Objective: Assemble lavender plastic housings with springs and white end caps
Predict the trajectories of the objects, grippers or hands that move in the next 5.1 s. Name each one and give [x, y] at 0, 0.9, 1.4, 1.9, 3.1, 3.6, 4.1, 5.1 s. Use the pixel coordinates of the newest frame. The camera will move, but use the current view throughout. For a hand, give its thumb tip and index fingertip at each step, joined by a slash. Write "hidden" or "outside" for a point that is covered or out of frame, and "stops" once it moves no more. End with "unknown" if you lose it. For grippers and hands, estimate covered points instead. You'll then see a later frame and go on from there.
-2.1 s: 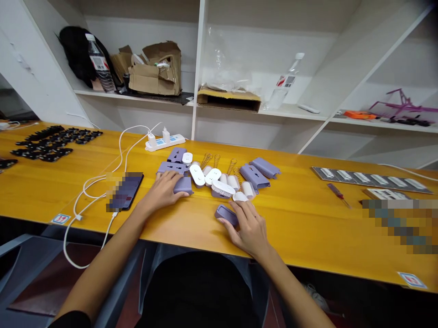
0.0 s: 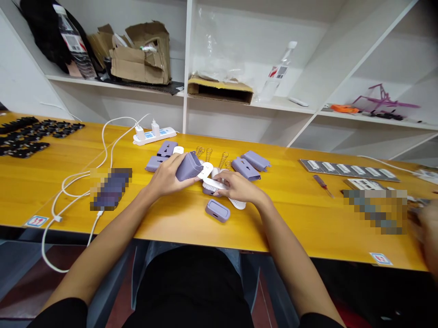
lavender plastic housing: [188, 168] [186, 165] [189, 191] [182, 196] stops
lavender oval cap: [218, 210] [218, 210] [218, 210] [218, 210] [204, 165] [216, 198] [221, 209] [221, 208]
lavender inner socket piece: [211, 192] [211, 192] [211, 192] [211, 192] [216, 190] [228, 175] [230, 179] [211, 168]
left hand: [198, 179]/[191, 153] [196, 176]/[187, 150] [191, 204]/[200, 183] [196, 202]/[196, 184] [207, 162]/[209, 159] [216, 207]/[224, 194] [227, 200]/[215, 195] [213, 176]/[211, 161]
right hand: [215, 193]/[213, 182] [217, 180]/[216, 177] [223, 179]/[221, 179] [223, 182]/[222, 180] [214, 193]/[214, 190] [226, 171]/[231, 175] [226, 175]/[230, 178] [220, 171]/[217, 169]

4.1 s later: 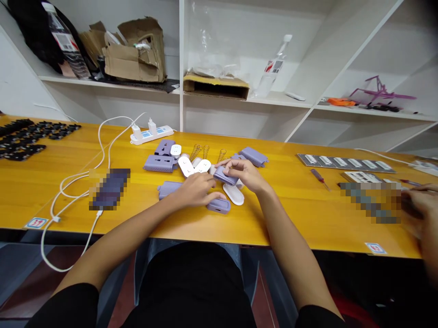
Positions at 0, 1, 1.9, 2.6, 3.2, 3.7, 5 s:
lavender inner socket piece: [226, 175] [208, 165] [215, 170] [204, 158] [206, 180] [204, 184] [204, 184]
small lavender plate: hidden hidden hidden [224, 158] [223, 160] [211, 161] [207, 158]
small metal spring: hidden hidden hidden hidden hidden [231, 161] [245, 148]
left hand: [224, 196]/[213, 192] [210, 173]/[208, 158] [207, 171]/[222, 164] [208, 166]/[206, 149] [212, 175]/[211, 160] [208, 164]/[205, 168] [204, 161]/[205, 161]
right hand: [223, 171]/[228, 174] [217, 167]/[215, 166] [218, 162]/[215, 164] [225, 156]/[227, 159] [219, 159]/[224, 162] [232, 162]/[229, 161] [236, 152]/[244, 147]

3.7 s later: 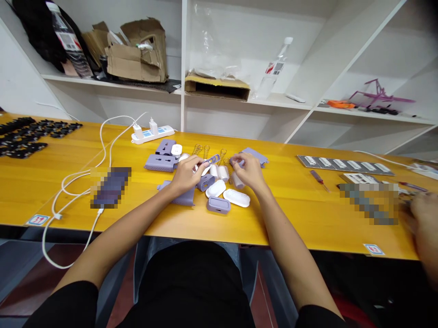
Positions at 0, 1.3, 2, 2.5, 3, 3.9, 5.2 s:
small metal spring: [231, 161] [246, 149] [224, 156] [220, 159] [222, 156] [216, 162] [213, 166]
left hand: [209, 163]/[205, 168] [205, 161]/[205, 161] [206, 163]/[207, 162] [205, 162]/[206, 161] [206, 162]/[206, 162] [206, 164]/[207, 161] [208, 171]/[213, 162]
right hand: [233, 162]/[229, 161] [236, 152]/[245, 147] [226, 159]/[229, 155] [221, 161]/[222, 154] [223, 157]/[218, 153] [218, 167]/[216, 163] [211, 165]/[212, 169]

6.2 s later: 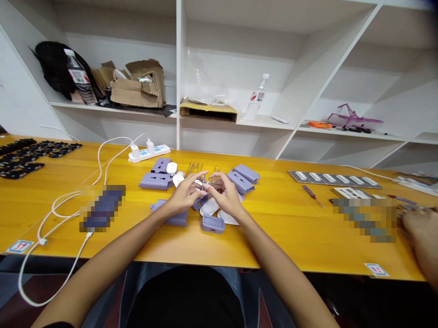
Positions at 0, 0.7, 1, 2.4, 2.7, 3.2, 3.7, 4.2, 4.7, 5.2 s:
small lavender plate: [204, 180] [204, 181] [204, 181] [209, 189] [208, 189] [202, 191] [199, 190] [195, 188] stops
left hand: [205, 193]/[208, 172] [208, 191]/[208, 173] [207, 191]/[208, 174] [207, 194]/[215, 183] [206, 193]/[214, 183] [208, 190]/[204, 196] [205, 190]/[200, 196] [203, 188]/[200, 193] unknown
right hand: [205, 186]/[209, 180] [207, 185]/[207, 181] [209, 182]/[208, 182] [210, 192]/[210, 193] [208, 188]/[212, 193] [207, 192]/[212, 197] [206, 194]/[205, 193] [204, 196]/[203, 191] [202, 195]/[203, 188] [200, 196]/[203, 190]

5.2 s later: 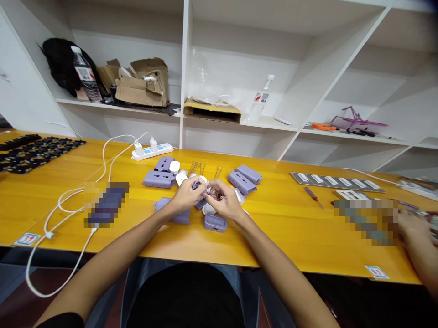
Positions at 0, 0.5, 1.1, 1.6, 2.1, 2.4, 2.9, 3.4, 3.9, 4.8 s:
small lavender plate: [197, 185] [204, 184] [203, 178] [205, 182] [206, 182] stops
left hand: [210, 184]/[204, 188] [208, 180]/[208, 180] [208, 183]/[207, 174] [209, 196]/[213, 175] [206, 190]/[215, 183] [209, 194]/[217, 183] [207, 198]/[210, 178] [208, 194]/[209, 176] [208, 198]/[210, 179] [207, 197]/[212, 180]

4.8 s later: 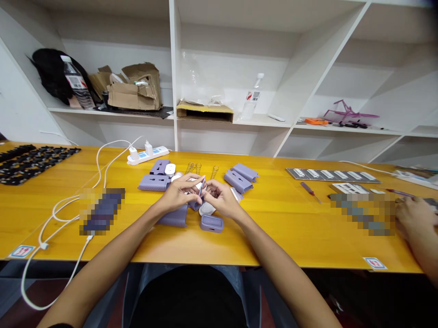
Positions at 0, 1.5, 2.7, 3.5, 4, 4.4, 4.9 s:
left hand: [202, 199]/[207, 181] [203, 192]/[206, 194] [199, 187]/[204, 184] stops
right hand: [201, 192]/[202, 192] [202, 184]/[204, 187] [199, 183]/[203, 190] [200, 190]/[202, 180] stops

